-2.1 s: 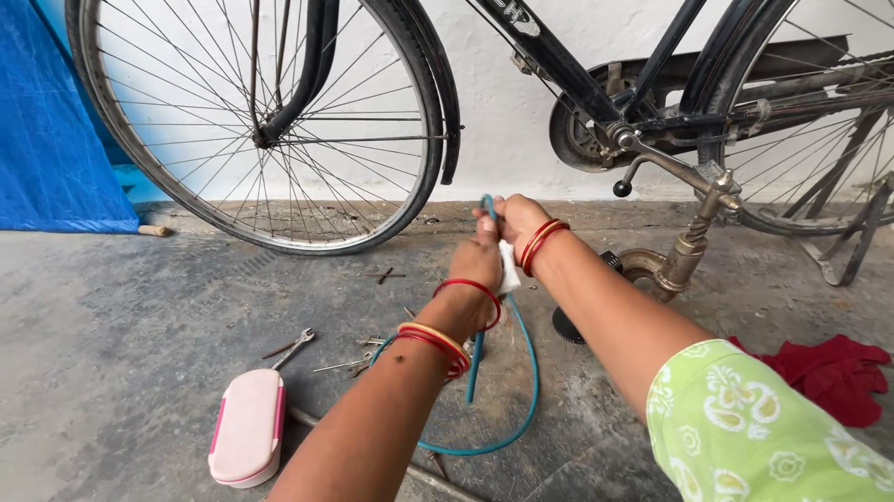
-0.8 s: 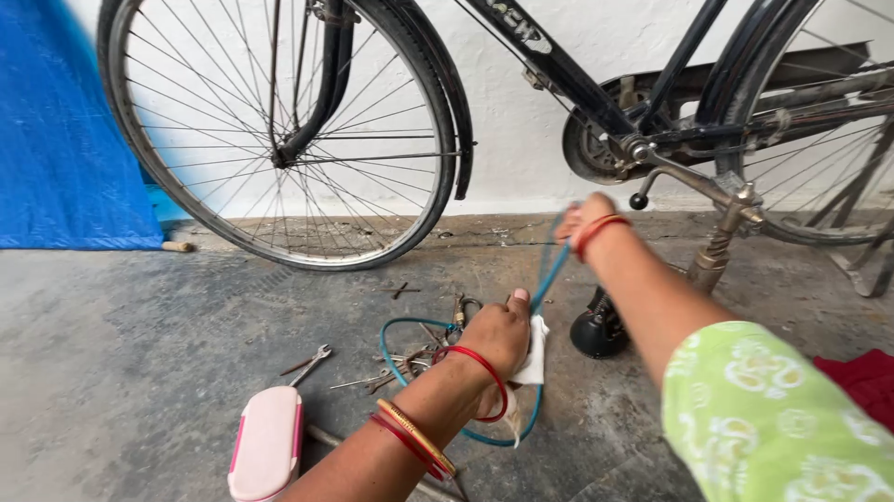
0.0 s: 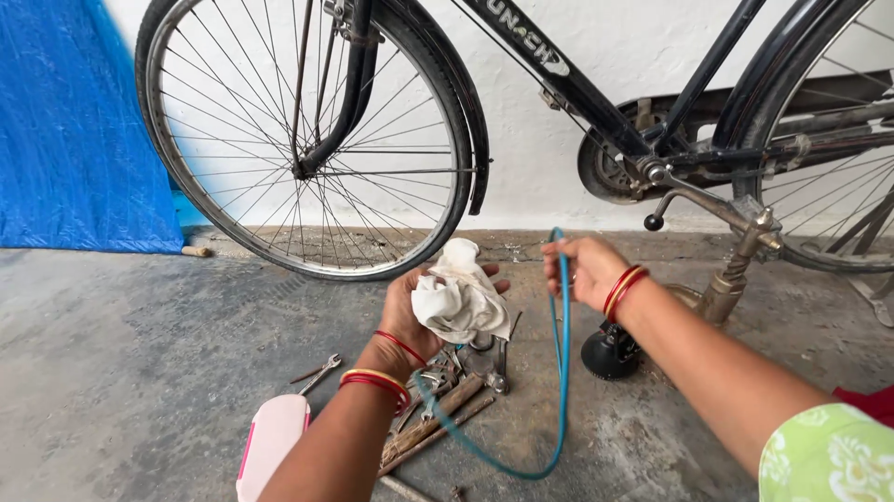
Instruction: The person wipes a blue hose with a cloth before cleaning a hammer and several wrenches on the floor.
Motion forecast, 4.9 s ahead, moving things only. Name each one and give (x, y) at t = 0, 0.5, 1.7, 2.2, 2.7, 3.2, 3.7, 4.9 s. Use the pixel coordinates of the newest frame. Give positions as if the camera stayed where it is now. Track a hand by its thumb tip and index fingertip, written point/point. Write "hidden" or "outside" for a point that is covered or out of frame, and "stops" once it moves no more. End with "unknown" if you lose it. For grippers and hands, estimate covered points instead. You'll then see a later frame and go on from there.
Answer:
blue hose: (564, 370) (584, 357) (603, 369) (546, 402) (532, 430) (404, 394) (545, 440) (547, 454)
white cloth: (458, 294) (457, 296) (384, 259) (432, 263) (437, 265) (376, 272) (444, 262) (421, 246)
left hand: (436, 275)/(479, 253) (428, 268)/(447, 266) (352, 240)/(361, 245) (437, 251)/(449, 260) (382, 252)/(400, 262) (345, 261)/(368, 272) (450, 262)/(454, 269) (399, 285)/(413, 284)
right hand: (564, 242)/(545, 252) (530, 267)/(515, 255) (516, 270)/(524, 289) (446, 305)/(452, 288) (460, 303)/(461, 293) (458, 307)/(472, 319) (463, 303)/(462, 291) (445, 275)/(460, 291)

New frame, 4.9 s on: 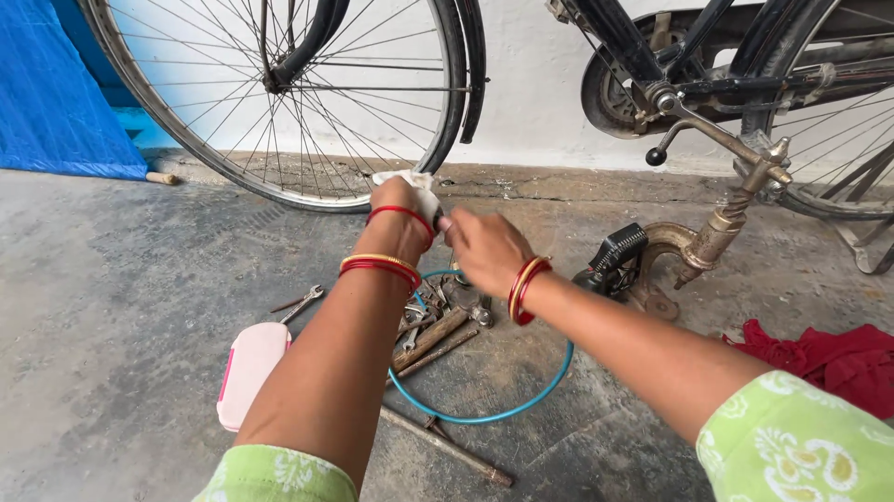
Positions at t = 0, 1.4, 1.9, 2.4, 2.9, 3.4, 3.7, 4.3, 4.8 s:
blue hose: (538, 399) (492, 414) (380, 346) (384, 348) (383, 340) (477, 407) (372, 341) (545, 288) (373, 330)
white cloth: (416, 190) (402, 213) (367, 221) (375, 211) (344, 211) (386, 212) (360, 209) (379, 211) (336, 208)
left hand: (392, 231)/(407, 231) (388, 206)/(400, 207) (355, 219)/(367, 227) (362, 203)/(377, 203) (342, 207)/(352, 212) (379, 204)/(392, 205) (340, 208)/(350, 211) (378, 206)/(389, 213) (333, 203)/(342, 199)
right hand: (443, 221)/(458, 238) (431, 258)/(431, 253) (403, 271)/(426, 280) (408, 249)/(420, 260) (396, 266)/(415, 273) (421, 258)/(416, 250) (397, 266)/(412, 268) (413, 260)/(408, 252) (392, 268)/(405, 265)

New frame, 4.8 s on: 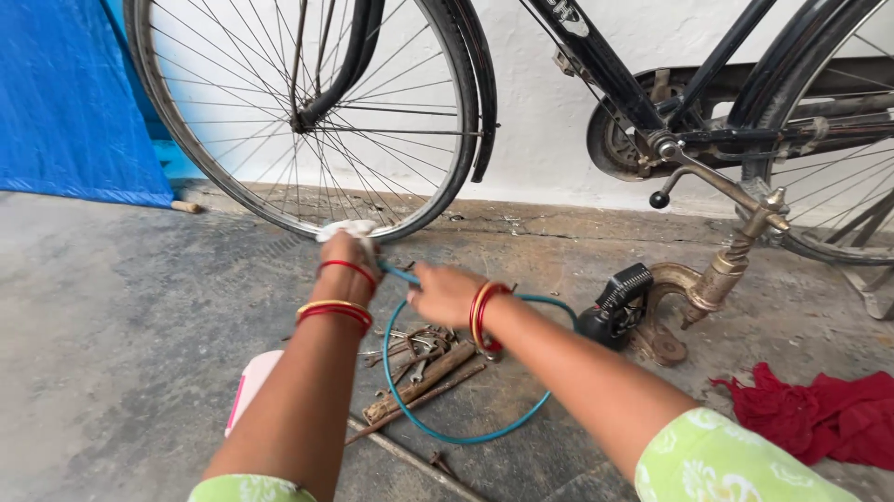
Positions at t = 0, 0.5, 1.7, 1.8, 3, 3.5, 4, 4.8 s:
blue hose: (387, 356) (523, 310) (533, 302) (544, 298) (449, 387) (455, 393) (480, 412) (485, 403)
white cloth: (353, 233) (367, 241) (397, 230) (402, 233) (484, 269) (499, 289) (512, 285) (484, 258)
left hand: (351, 228)/(359, 224) (349, 224)/(361, 224) (374, 224)/(392, 234) (389, 222)/(406, 228) (480, 260)/(476, 287) (496, 276)/(497, 304) (507, 275)/(503, 297) (492, 265)/(481, 268)
right hand: (410, 294)/(423, 291) (405, 297)/(415, 297) (420, 284)/(424, 277) (422, 268)/(428, 273) (488, 226)/(473, 249) (526, 225)/(506, 240) (536, 218)/(514, 231) (489, 238)/(472, 256)

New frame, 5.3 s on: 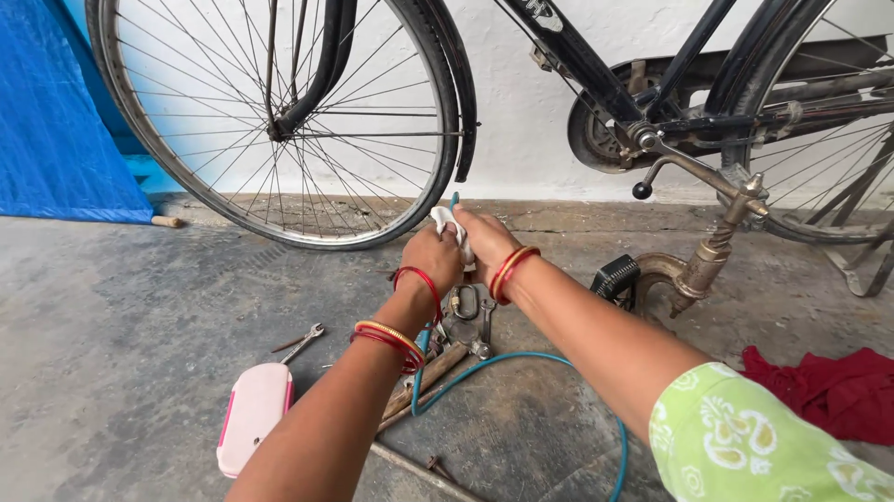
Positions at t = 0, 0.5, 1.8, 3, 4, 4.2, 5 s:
blue hose: (482, 364) (505, 349) (503, 350) (520, 350) (503, 351) (500, 351) (495, 353)
white cloth: (451, 227) (471, 217) (497, 240) (504, 242) (496, 246) (495, 245) (483, 223)
left hand: (455, 225)/(450, 238) (478, 224)/(472, 236) (491, 231)/(484, 247) (498, 251)/(488, 255) (493, 235)/(488, 254) (496, 229)/(496, 247) (477, 218)/(483, 234)
right hand: (462, 204)/(449, 229) (477, 190)/(458, 209) (515, 167)/(488, 183) (539, 163)/(507, 178) (521, 163)/(506, 180) (515, 171)/(501, 188) (488, 169)/(469, 187)

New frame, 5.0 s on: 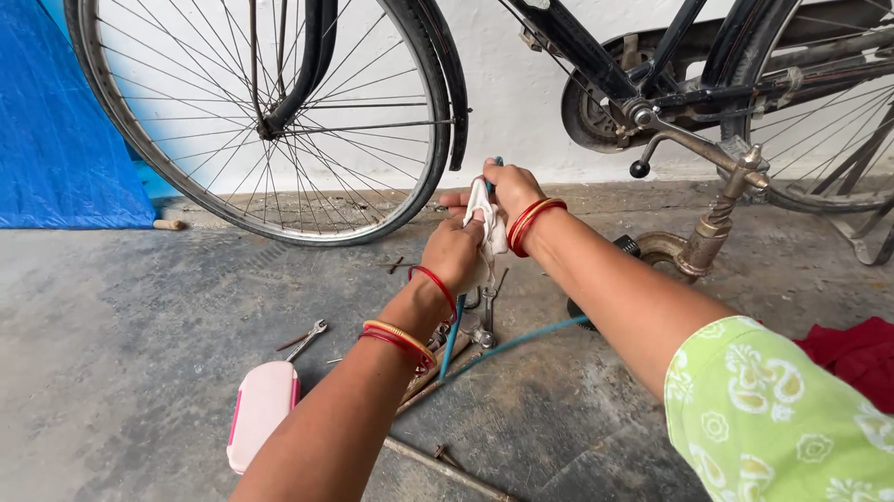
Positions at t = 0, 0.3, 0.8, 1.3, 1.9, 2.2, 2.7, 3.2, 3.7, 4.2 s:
blue hose: (503, 347) (501, 357) (493, 356) (494, 356) (501, 337) (520, 317) (528, 306) (520, 317) (511, 311) (515, 303)
white cloth: (485, 218) (494, 248) (489, 242) (477, 232) (470, 224) (495, 244) (496, 245) (491, 242) (485, 239) (483, 237)
left hand: (479, 212)/(486, 229) (487, 230)/(491, 249) (484, 228)/(489, 250) (474, 223)/(475, 237) (472, 221)/(477, 231) (492, 236)/(493, 255) (490, 235)/(490, 252) (488, 230)/(487, 243) (481, 228)/(484, 242) (478, 226)/(478, 239)
right hand: (488, 163)/(469, 182) (492, 178)/(481, 186) (488, 177)/(479, 188) (488, 168)/(464, 192) (471, 176)/(458, 196) (509, 151)/(495, 170) (512, 146)/(491, 169) (498, 164)/(485, 179) (495, 158)/(484, 175) (503, 151)/(483, 174)

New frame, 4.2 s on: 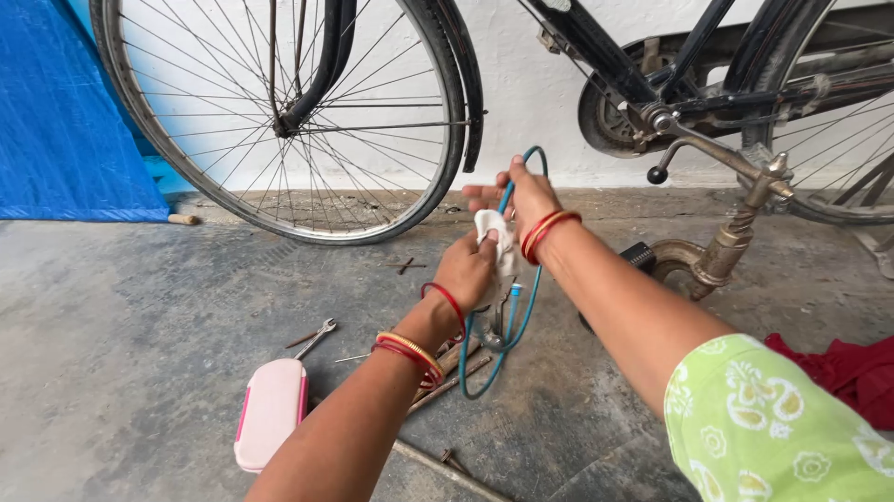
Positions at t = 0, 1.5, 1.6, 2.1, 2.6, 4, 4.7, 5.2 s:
blue hose: (528, 310) (518, 313) (519, 301) (510, 299) (520, 291) (509, 301) (532, 296) (561, 305)
white cloth: (497, 243) (497, 224) (496, 225) (501, 220) (503, 230) (500, 227) (494, 254) (500, 253)
left hand: (493, 231)/(492, 244) (494, 219)/(493, 233) (495, 222)/(493, 232) (496, 215)/(497, 232) (500, 227)/(500, 237) (501, 226)/(500, 236) (499, 252)/(496, 253) (503, 250)/(497, 250)
right hand: (520, 156)/(500, 178) (510, 160)/(495, 174) (514, 160)/(497, 178) (521, 146)/(504, 164) (529, 149)/(515, 161) (517, 147)/(505, 165) (546, 152)/(522, 175) (545, 155)/(521, 178)

